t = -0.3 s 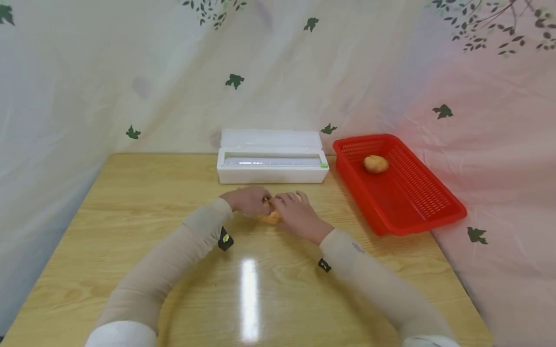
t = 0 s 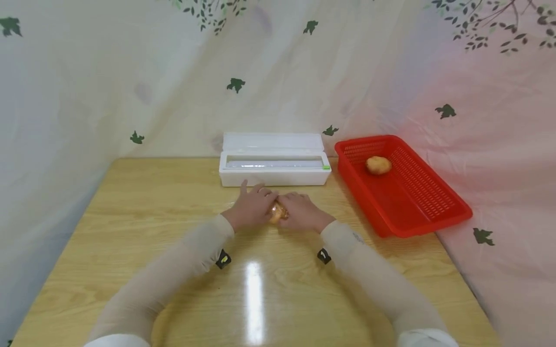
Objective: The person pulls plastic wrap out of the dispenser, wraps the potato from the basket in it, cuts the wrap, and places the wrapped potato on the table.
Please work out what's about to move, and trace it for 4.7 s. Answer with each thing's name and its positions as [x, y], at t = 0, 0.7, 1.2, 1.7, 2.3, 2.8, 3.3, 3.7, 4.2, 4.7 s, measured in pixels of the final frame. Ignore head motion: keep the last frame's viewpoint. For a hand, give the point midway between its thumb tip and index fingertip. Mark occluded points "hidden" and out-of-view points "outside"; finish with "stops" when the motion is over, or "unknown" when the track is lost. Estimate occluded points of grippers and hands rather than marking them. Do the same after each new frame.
yellow potato: [277, 211] [281, 217] [287, 206] [272, 220] [279, 239] [282, 257] [276, 251] [279, 251] [285, 266] [292, 284]
clear plastic wrap sheet: [277, 211] [283, 217] [286, 220] [269, 237] [275, 260] [281, 281] [277, 279] [281, 281] [290, 261] [294, 284]
left hand: [276, 204] [281, 219] [294, 201] [282, 207] [283, 221] [283, 235] [284, 231] [290, 230] [306, 246] [303, 259]

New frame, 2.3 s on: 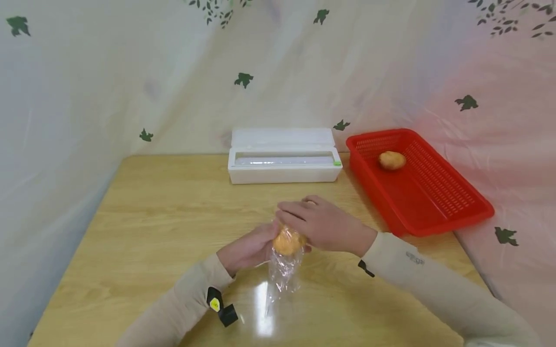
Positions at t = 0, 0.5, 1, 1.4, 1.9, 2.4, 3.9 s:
yellow potato: [288, 239] [291, 258] [285, 251] [287, 252] [294, 267] [301, 286] [284, 239]
clear plastic wrap sheet: [284, 260] [290, 282] [285, 280] [290, 283] [299, 262] [303, 286] [285, 238]
left hand: [292, 221] [292, 235] [293, 230] [299, 230] [316, 247] [312, 260] [282, 233]
right hand: [291, 229] [284, 243] [287, 257] [270, 266] [287, 254] [288, 251] [285, 228]

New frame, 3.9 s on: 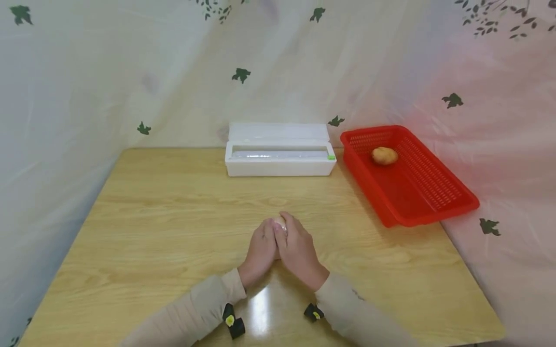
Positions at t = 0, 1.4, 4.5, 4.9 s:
yellow potato: [279, 227] [204, 175] [208, 164] [208, 164]
clear plastic wrap sheet: [280, 227] [206, 173] [205, 161] [205, 161]
left hand: [276, 222] [197, 170] [268, 160] [248, 157]
right hand: [279, 217] [332, 196] [315, 160] [316, 157]

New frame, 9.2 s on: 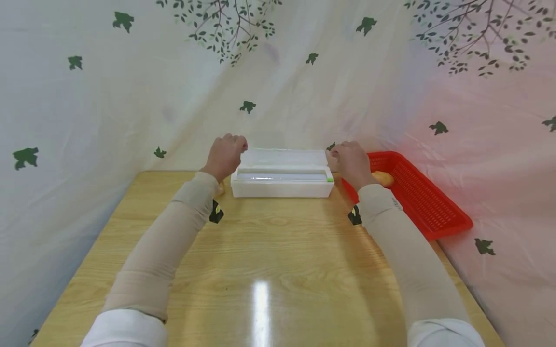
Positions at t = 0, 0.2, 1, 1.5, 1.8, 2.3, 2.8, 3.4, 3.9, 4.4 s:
clear plastic wrap sheet: [287, 163] [287, 162] [287, 167] [286, 186] [286, 198] [286, 205] [286, 199] [288, 198] [288, 202] hidden
left hand: [244, 149] [244, 148] [242, 154] [239, 187] [239, 210] [240, 227] [236, 216] [237, 215] [238, 220] unknown
right hand: [333, 156] [334, 155] [337, 164] [336, 197] [333, 219] [332, 231] [338, 219] [343, 216] [345, 222] unknown

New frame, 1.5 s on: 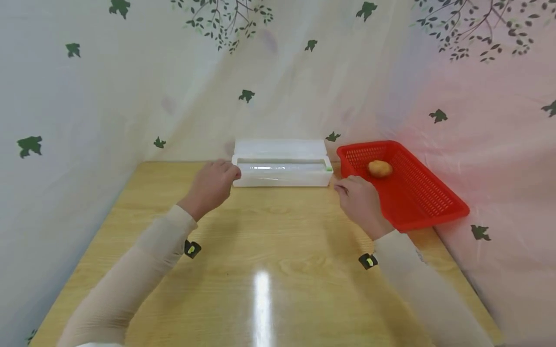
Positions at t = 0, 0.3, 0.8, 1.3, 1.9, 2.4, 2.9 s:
clear plastic wrap sheet: [284, 175] [284, 188] [285, 195] [285, 188] [286, 187] [286, 191] hidden
left hand: [237, 176] [238, 200] [239, 216] [235, 205] [235, 203] [237, 208] unknown
right hand: [334, 186] [332, 208] [330, 220] [337, 208] [341, 205] [343, 211] unknown

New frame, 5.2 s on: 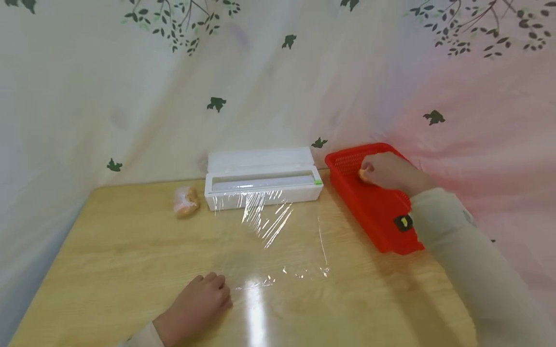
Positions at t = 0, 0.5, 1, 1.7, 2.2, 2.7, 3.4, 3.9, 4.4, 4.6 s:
yellow potato: [367, 174] [369, 174] [352, 176] [318, 182] [292, 220] [275, 243] [270, 248] stops
clear plastic wrap sheet: hidden [268, 238] [267, 237] [262, 238] [258, 234] [257, 234] [263, 231] [265, 227] stops

